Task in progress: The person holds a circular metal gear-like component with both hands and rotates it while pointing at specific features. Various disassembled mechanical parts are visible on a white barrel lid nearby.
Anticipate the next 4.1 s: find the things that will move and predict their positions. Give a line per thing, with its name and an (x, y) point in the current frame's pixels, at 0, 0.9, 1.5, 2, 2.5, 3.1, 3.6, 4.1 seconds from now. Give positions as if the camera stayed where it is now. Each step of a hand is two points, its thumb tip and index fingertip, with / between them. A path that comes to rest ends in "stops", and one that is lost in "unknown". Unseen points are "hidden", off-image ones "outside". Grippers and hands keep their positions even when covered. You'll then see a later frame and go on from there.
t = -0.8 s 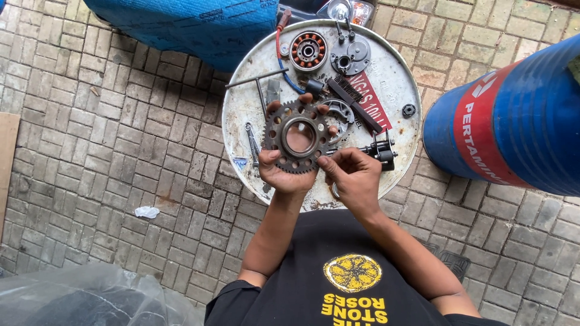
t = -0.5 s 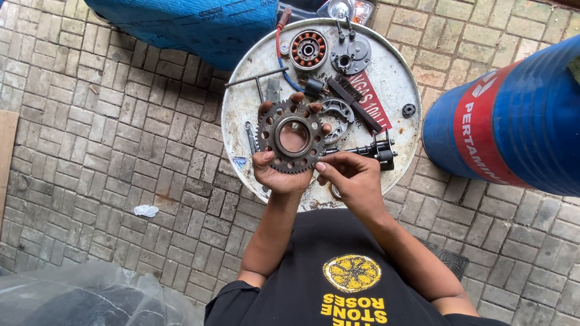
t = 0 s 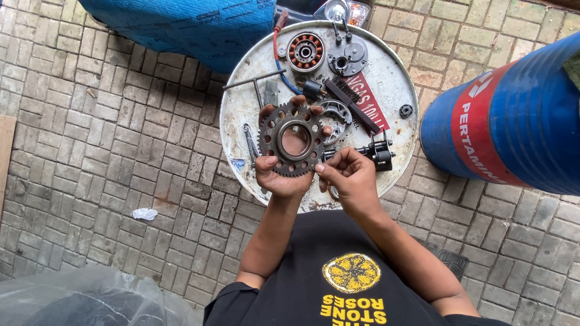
left hand: (274, 158)/(268, 108) (277, 166)/(269, 111) (274, 158)/(271, 109) (281, 163)/(279, 113) (279, 162)/(279, 110) (268, 163)/(264, 111) stops
right hand: (319, 166)/(330, 167) (313, 164)/(318, 175) (319, 166)/(319, 176) (319, 169)/(326, 181) (321, 175)/(329, 184) (324, 170)/(327, 161) (315, 168)/(328, 162) (311, 174)/(325, 173)

